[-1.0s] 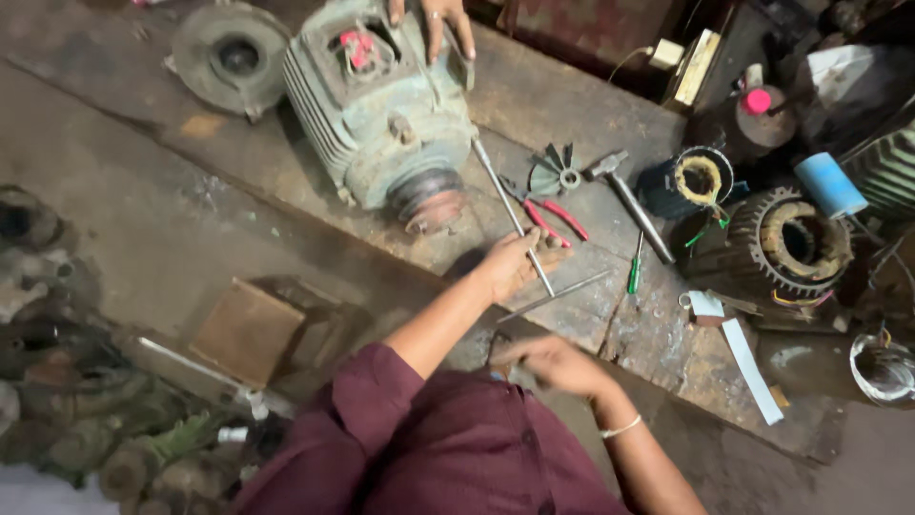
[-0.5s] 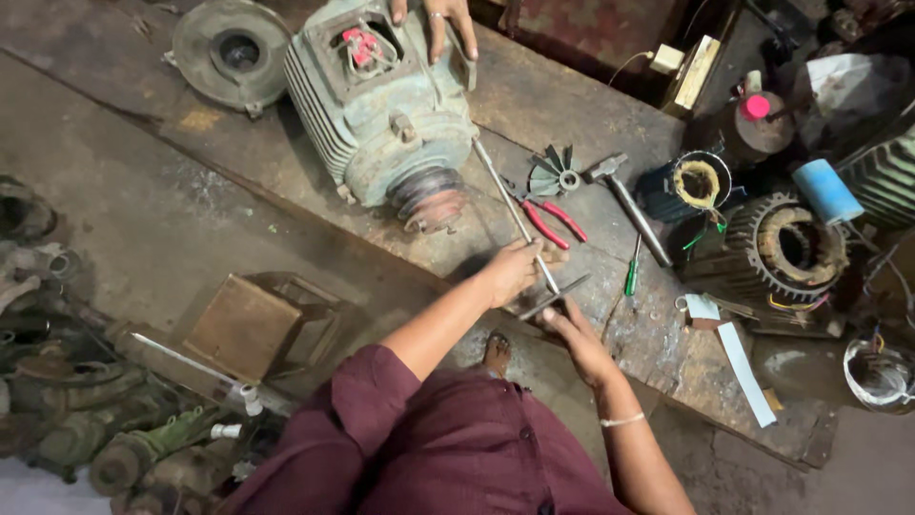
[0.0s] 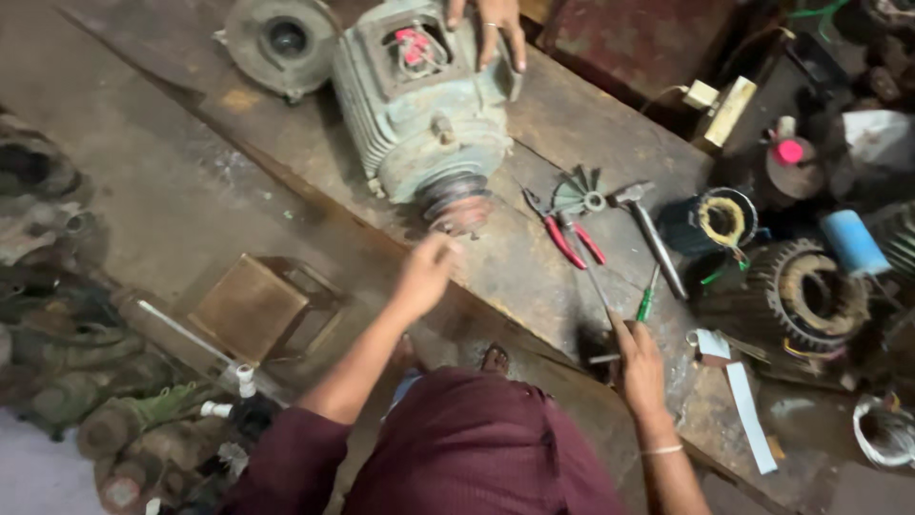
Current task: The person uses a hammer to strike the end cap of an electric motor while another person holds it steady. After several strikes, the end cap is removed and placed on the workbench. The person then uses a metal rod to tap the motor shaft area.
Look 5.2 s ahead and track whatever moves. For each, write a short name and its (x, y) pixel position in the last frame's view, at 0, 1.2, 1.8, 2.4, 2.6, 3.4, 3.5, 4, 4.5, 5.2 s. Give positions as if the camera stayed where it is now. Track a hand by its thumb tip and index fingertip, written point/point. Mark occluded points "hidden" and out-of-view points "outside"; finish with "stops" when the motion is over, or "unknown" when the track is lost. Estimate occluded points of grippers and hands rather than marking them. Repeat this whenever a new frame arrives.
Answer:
metal T-handle socket wrench: (593, 283) (572, 245) stops
small metal bolt: (379, 195) (358, 187) (357, 185) (353, 182) (356, 177) (352, 181) (354, 182) (353, 178) (350, 182) (355, 186)
small metal bolt: (446, 140) (446, 140) (446, 140) (446, 140) (446, 140) (446, 140) (446, 140) (446, 140) (400, 120) (402, 121)
left hand: (455, 252)/(456, 250) (360, 192)/(373, 203) (359, 186)/(375, 198) (363, 189)/(370, 194) (361, 191)/(377, 197) (358, 193)/(374, 199) (359, 192)/(371, 198) (360, 188)/(370, 195) (360, 187)/(373, 195) (367, 195)/(385, 202)
right hand: (618, 344)/(612, 308) (499, 140)/(505, 153) (501, 139)/(503, 153) (500, 135)/(502, 142) (500, 134)/(496, 146) (496, 144)/(501, 147) (499, 146)/(505, 148) (513, 150)/(514, 149) (389, 118)/(405, 116) (391, 123)/(408, 115)

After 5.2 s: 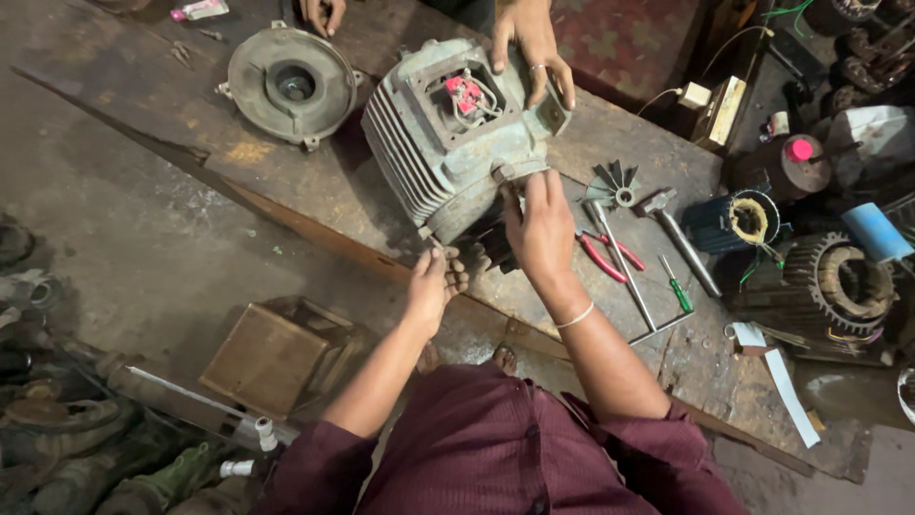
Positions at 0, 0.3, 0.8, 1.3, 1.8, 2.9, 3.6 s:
small metal bolt: (433, 243) (440, 250) (452, 249) (456, 248) (456, 246) hidden hidden
left hand: (437, 248)/(453, 252) (442, 261)/(457, 264) (453, 261)/(469, 264) (456, 259)/(474, 262) (458, 257)/(475, 261) (422, 257)/(441, 251) (216, 119)/(220, 129)
right hand: (504, 188)/(524, 181) (501, 194)/(523, 178) (505, 190)/(518, 182) (505, 193)/(524, 187) (506, 197)/(523, 189) (449, 278)/(437, 259) (579, 332)/(571, 330)

